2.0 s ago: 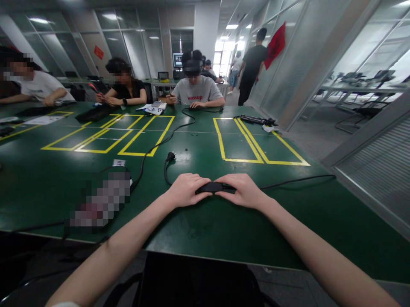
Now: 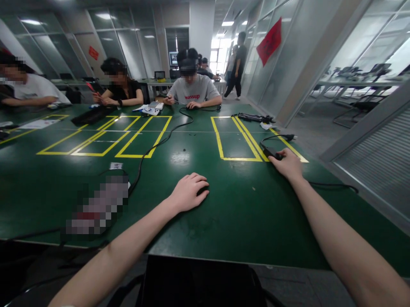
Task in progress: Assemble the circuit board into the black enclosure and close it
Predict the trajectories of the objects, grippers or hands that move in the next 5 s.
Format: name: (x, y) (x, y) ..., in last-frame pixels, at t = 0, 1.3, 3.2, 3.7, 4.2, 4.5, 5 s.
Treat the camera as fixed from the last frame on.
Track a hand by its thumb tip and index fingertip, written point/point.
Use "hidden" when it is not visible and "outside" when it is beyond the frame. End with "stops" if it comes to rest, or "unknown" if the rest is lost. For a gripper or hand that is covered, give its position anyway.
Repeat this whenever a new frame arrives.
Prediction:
black enclosure lid: (273, 153) (278, 152) (271, 157) (244, 165) (204, 176) stops
black enclosure base: hidden (267, 157) (258, 157) (211, 206) stops
circuit board with attached power cord: hidden (269, 155) (266, 157) (203, 198) (206, 192) (206, 190) (205, 188)
left hand: (208, 192)/(209, 188) (205, 194)/(208, 188) (205, 194)/(209, 188) (203, 203)/(200, 194) (204, 208)/(208, 185) (199, 189)/(202, 187) (197, 188)/(196, 188)
right hand: (268, 157)/(275, 157) (276, 152)/(283, 149) (259, 160)/(263, 158) (205, 206)/(198, 197) (207, 196)/(204, 189) (206, 197)/(202, 182) (208, 194)/(206, 187)

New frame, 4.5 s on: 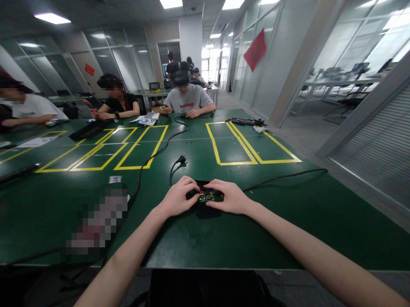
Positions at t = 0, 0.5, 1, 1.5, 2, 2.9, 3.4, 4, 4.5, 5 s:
black enclosure base: (209, 213) (209, 213) (209, 213) (209, 213) (209, 213) (205, 200) stops
left hand: (199, 196)/(201, 194) (197, 195)/(196, 196) (195, 191)/(192, 194) (196, 199)/(195, 202) (191, 198)/(193, 200) (191, 197)/(192, 200) (194, 186)/(194, 186) (194, 186)/(192, 186) (192, 185)/(192, 187) (194, 182)/(193, 190)
right hand: (206, 204)/(202, 189) (208, 201)/(206, 193) (216, 190)/(217, 190) (216, 199)/(217, 198) (215, 191)/(219, 197) (216, 196)/(217, 202) (213, 185)/(210, 181) (213, 186)/(210, 180) (214, 182)/(211, 181) (216, 180)/(212, 188)

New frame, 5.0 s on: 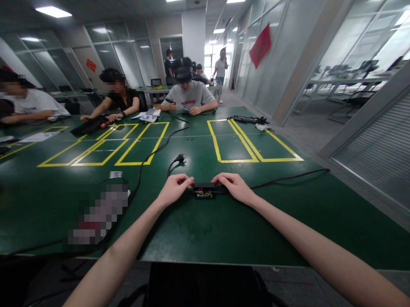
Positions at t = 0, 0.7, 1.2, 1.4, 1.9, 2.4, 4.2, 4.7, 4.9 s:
black enclosure lid: (204, 185) (204, 190) (208, 192) (208, 190) (209, 193) (209, 192) (273, 154) (277, 152) (276, 153)
black enclosure base: (205, 198) (204, 197) (208, 198) (210, 196) (209, 198) (209, 196) (266, 156) (268, 162) (268, 162)
left hand: (194, 179)/(193, 187) (198, 188)/(195, 190) (200, 187)/(204, 190) (205, 195)/(205, 190) (208, 200)/(204, 195) (209, 199)/(206, 191) (203, 190)/(199, 195) (204, 191)/(188, 202) (205, 195)/(187, 201)
right hand: (216, 177)/(212, 185) (212, 190)/(212, 189) (207, 199)/(207, 192) (208, 198)/(207, 191) (210, 199)/(209, 193) (210, 198)/(207, 192) (267, 159)/(275, 156) (274, 153)/(275, 153) unknown

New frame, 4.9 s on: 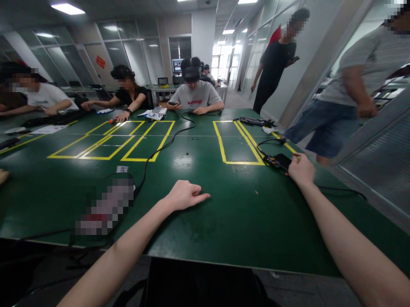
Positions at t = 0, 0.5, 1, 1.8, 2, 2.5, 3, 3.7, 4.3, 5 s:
black enclosure lid: (283, 157) (281, 160) (284, 161) (250, 170) (240, 172) (211, 180) stops
black enclosure base: (274, 165) (268, 161) (266, 162) (203, 201) stops
circuit board with attached power cord: (272, 161) (273, 159) (278, 160) (204, 200) (205, 201) (206, 191) (206, 192) (208, 192) stops
left hand: (209, 195)/(190, 199) (205, 188)/(191, 192) (206, 191)/(190, 193) (207, 195)/(185, 193) (208, 195)/(188, 193) (203, 189)/(189, 190) (183, 181)/(161, 166) unknown

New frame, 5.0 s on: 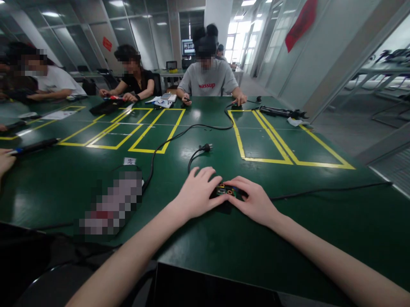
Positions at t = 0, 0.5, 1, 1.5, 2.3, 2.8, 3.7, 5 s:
black enclosure base: (222, 207) (222, 207) (222, 207) (222, 207) (225, 202) stops
circuit board with attached power cord: (226, 190) (231, 197) (230, 194) (229, 200) (225, 198) stops
left hand: (227, 197)/(221, 180) (238, 219)/(231, 189) (220, 194)/(219, 194) (216, 199)/(217, 202) (213, 195)/(211, 200) (212, 197)/(215, 197) (217, 193)/(217, 196) (215, 185)/(220, 179)
right hand: (225, 194)/(222, 187) (232, 202)/(228, 196) (235, 202)/(230, 189) (245, 198)/(242, 202) (242, 200)/(235, 201) (246, 199)/(235, 197) (245, 197)/(233, 197) (237, 186)/(231, 181)

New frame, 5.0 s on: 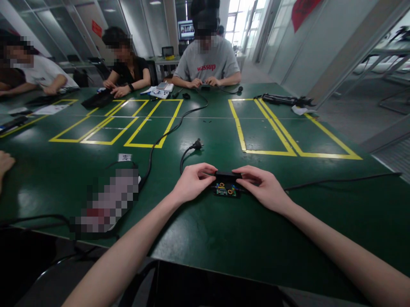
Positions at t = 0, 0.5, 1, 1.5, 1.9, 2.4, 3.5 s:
black enclosure lid: (227, 177) (227, 179) (225, 188) (227, 189) (232, 190) (227, 187) (233, 188)
left hand: (215, 179)/(219, 174) (215, 176)/(217, 177) (218, 186)/(221, 188) (229, 197)/(225, 186) (231, 199)/(226, 187) (234, 194)/(225, 187) (232, 200)/(232, 176)
right hand: (236, 180)/(231, 175) (237, 184)/(232, 179) (234, 193)/(228, 189) (231, 194)/(226, 187) (233, 196)/(229, 188) (241, 192)/(227, 184) (235, 197)/(229, 188)

